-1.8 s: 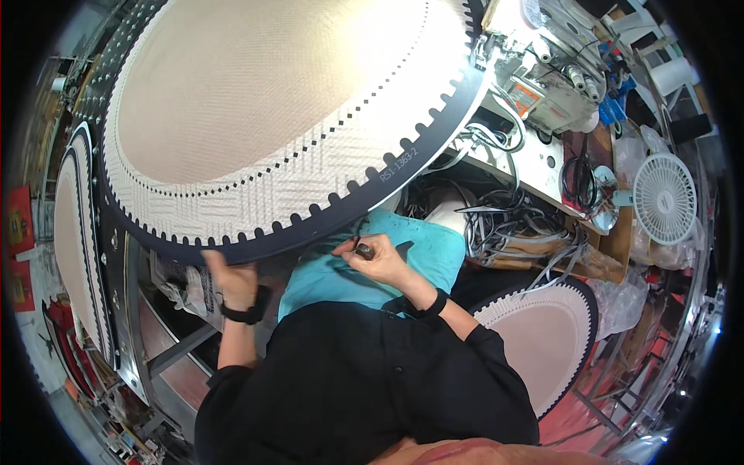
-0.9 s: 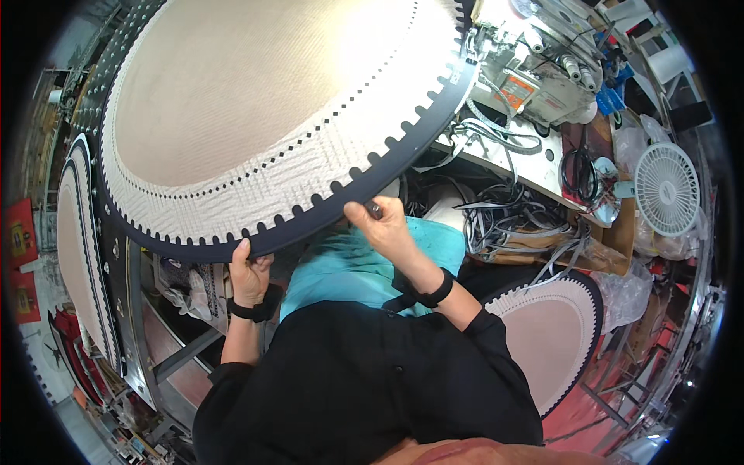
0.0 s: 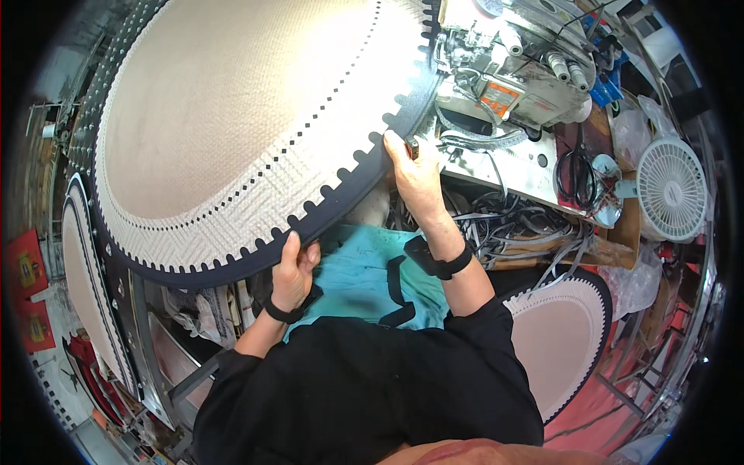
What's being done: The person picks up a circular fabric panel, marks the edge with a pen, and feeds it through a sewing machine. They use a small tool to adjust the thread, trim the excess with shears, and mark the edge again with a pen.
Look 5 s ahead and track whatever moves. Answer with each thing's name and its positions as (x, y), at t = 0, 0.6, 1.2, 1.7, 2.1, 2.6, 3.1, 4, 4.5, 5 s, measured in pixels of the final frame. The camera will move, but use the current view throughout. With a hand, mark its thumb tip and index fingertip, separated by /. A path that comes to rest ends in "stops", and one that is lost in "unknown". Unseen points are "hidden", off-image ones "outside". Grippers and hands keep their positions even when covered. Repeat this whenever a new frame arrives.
round beige mat with navy border: (238, 110) (233, 71) (202, 64) (240, 30) (244, 24) (226, 36) (226, 35) (209, 67) (162, 121) (139, 187)
small thread snips: (412, 148) (406, 79) (381, 137) (380, 98) (379, 105) (358, 77) (357, 81) (397, 160) hidden hidden
left hand: (290, 232)/(308, 225) (146, 209)/(149, 205) (274, 79)/(297, 58) (373, 62)/(389, 57) (351, 61)/(371, 54) (345, 60)/(354, 53) (338, 60)/(351, 56) (326, 183)/(341, 177) (106, 292)/(110, 277) (129, 314)/(138, 314)
right hand: (388, 137)/(392, 153) (381, 74)/(394, 62) (383, 141)/(370, 144) (388, 104)/(368, 112) (391, 100)/(366, 121) (376, 64)/(350, 82) (372, 67)/(350, 83) (415, 121)/(393, 136) (356, 67)/(350, 79) (242, 28)/(249, 16)

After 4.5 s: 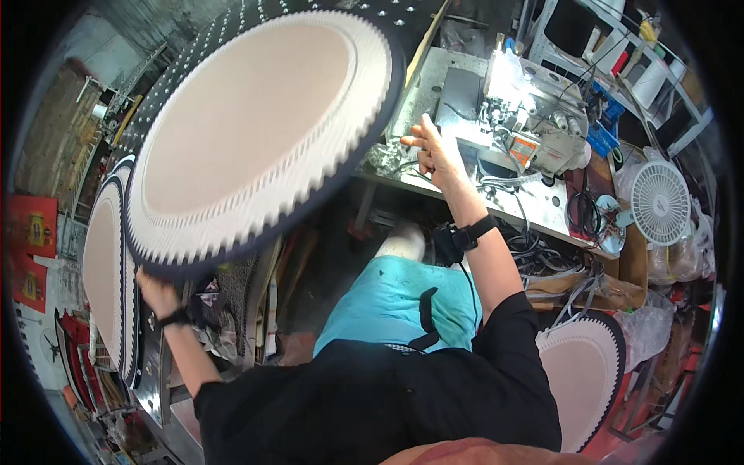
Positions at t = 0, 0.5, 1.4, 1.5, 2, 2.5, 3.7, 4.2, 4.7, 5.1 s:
round beige mat with navy border: (250, 128) (234, 164) outside (545, 464) (560, 393) stops
round beige mat with navy border and white rim: (102, 267) (102, 267) (102, 267) (102, 267) (102, 267) (102, 267) (102, 298) (97, 291) (130, 294) (200, 295)
left hand: (140, 264)/(148, 252) (154, 296)/(163, 301) (541, 381)/(554, 372) (511, 379)/(519, 371) (479, 289)/(480, 281) (370, 230)/(376, 222) (120, 307)/(127, 306) (115, 312)/(113, 305) unknown
right hand: (424, 119)/(415, 130) (362, 71)/(365, 64) outside outside (437, 459)/(447, 462) (497, 422)/(499, 421) (614, 205)/(607, 197) (598, 249)/(588, 246) (331, 196)/(331, 204) (348, 223)/(349, 224)

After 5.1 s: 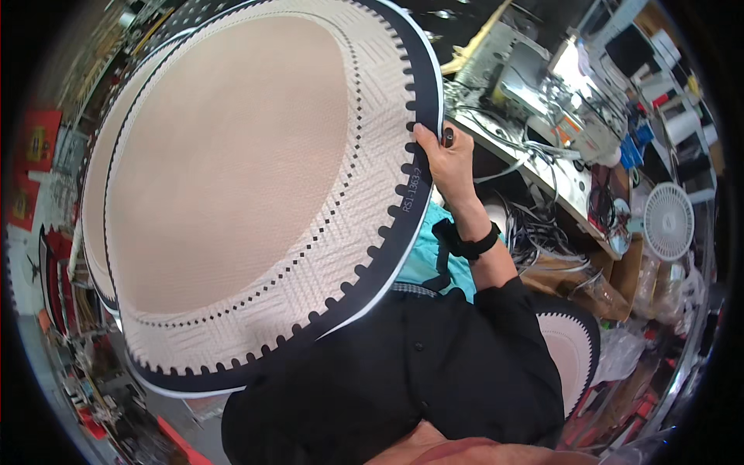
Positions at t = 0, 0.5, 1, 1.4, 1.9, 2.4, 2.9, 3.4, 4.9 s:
round beige mat with navy border and white rim: (238, 174) (325, 88) (350, 81) (409, 61) (399, 53) (406, 52) (412, 50) (405, 31) (370, 0)
small thread snips: (448, 136) (529, 119) (546, 126) (512, 171) (539, 132) (530, 135) (527, 136) (511, 110) (581, 168)
right hand: (420, 131)/(417, 135) (511, 104)/(505, 110) (529, 111)/(525, 114) (493, 157)/(497, 176) (529, 114)/(520, 115) (518, 117)/(510, 118) (516, 116)/(507, 118) (503, 96)/(495, 100) (577, 176)/(583, 176)

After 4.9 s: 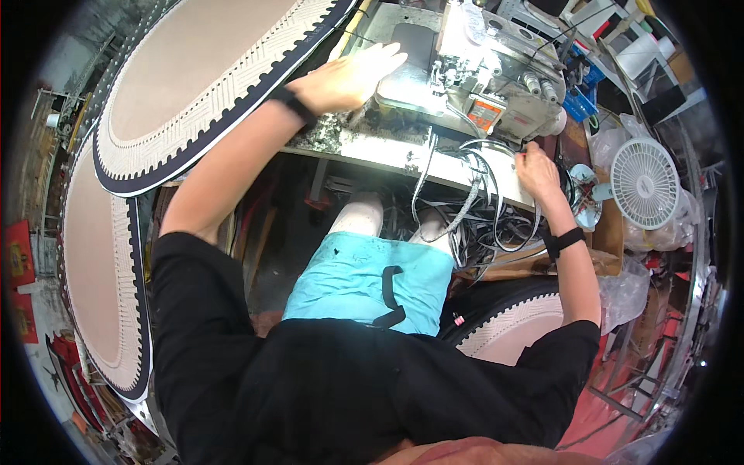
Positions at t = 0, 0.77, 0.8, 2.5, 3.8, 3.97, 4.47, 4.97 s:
sewing machine swing-out metal cloth plate: (413, 64) (412, 66) (413, 67) (389, 37) stops
left hand: (379, 85)/(400, 60) (402, 105)/(417, 92) (403, 106)/(417, 91) (412, 85)/(427, 83) (416, 79)/(412, 80) (421, 84)/(425, 81) stops
right hand: (521, 158)/(530, 155) (402, 144)/(412, 119) (402, 144)/(411, 119) (569, 122)/(565, 116) (568, 109)/(564, 107) (570, 110)/(566, 109) (539, 117)/(542, 120) (529, 105)/(531, 106)

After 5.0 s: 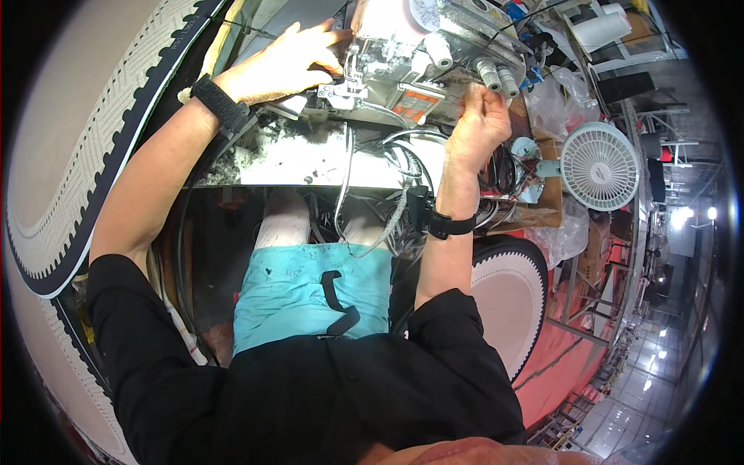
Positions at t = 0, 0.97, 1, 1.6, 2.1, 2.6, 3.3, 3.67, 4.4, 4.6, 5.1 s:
sewing machine front cover with orange label: (415, 106) (415, 106) (415, 106) (415, 106) (415, 106) (415, 106) (415, 106) (412, 103) (384, 143) (384, 140) (398, 147)
bunch of gray trimmed edge strips: (399, 180) (399, 180) (399, 180) (399, 180) (399, 180) (399, 180) (406, 165) (406, 190) stops
left hand: (326, 77)/(333, 71) (325, 74)/(331, 70) (326, 75)/(332, 71) (321, 75)/(339, 68) (333, 78)/(337, 69) (340, 77)/(345, 65) (327, 20)/(335, 16) (396, 144)/(390, 107) (364, 196)/(375, 168) (346, 186)/(346, 165) (326, 162)/(321, 150)
right hand: (471, 87)/(474, 88) (481, 122)/(470, 117) (479, 125)/(469, 119) (450, 133)/(444, 127) (445, 136)/(443, 130) (442, 135)/(441, 129) (372, 154)/(380, 154) (419, 126)/(432, 119) (423, 166)/(416, 143) (433, 159)/(422, 142) (388, 123)/(389, 119)

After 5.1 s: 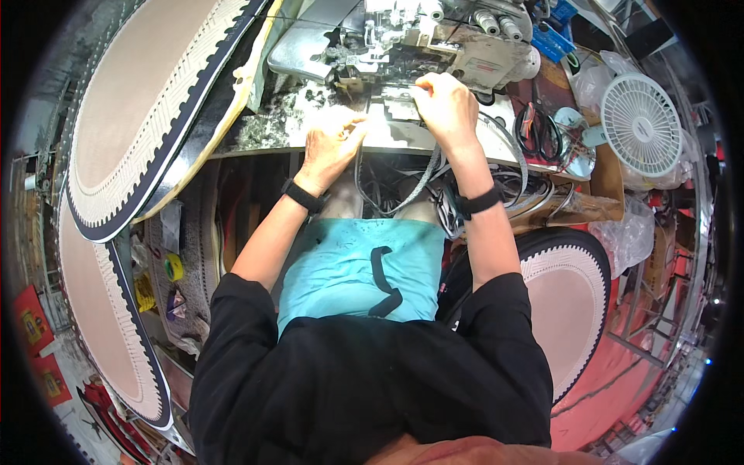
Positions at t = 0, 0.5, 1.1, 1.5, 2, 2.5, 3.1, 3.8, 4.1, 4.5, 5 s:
large black-handled shears: (538, 126) (538, 126) (538, 126) (538, 126) (543, 110) (575, 91) (441, 210) (548, 120) (557, 123) stops
metal tweezers: hidden hidden hidden hidden hidden hidden hidden hidden hidden (633, 53) (407, 135)
left hand: (368, 129)/(364, 120) (377, 121)/(376, 118) (422, 156)/(436, 128) (414, 133)/(413, 125) (421, 134)/(418, 127) (427, 134)/(424, 127) (411, 115)/(408, 109) (403, 103)/(396, 111) (394, 110)/(390, 117) (412, 107)/(411, 110) (372, 69)/(381, 70)
right hand: (421, 91)/(424, 88) (414, 92)/(417, 95) (464, 187)/(467, 189) (514, 162)/(509, 174) (540, 133)/(552, 123) (555, 106)/(576, 101) (468, 208)/(415, 231) (549, 119)/(565, 127) outside (653, 69)/(639, 58) (433, 164)/(429, 156)

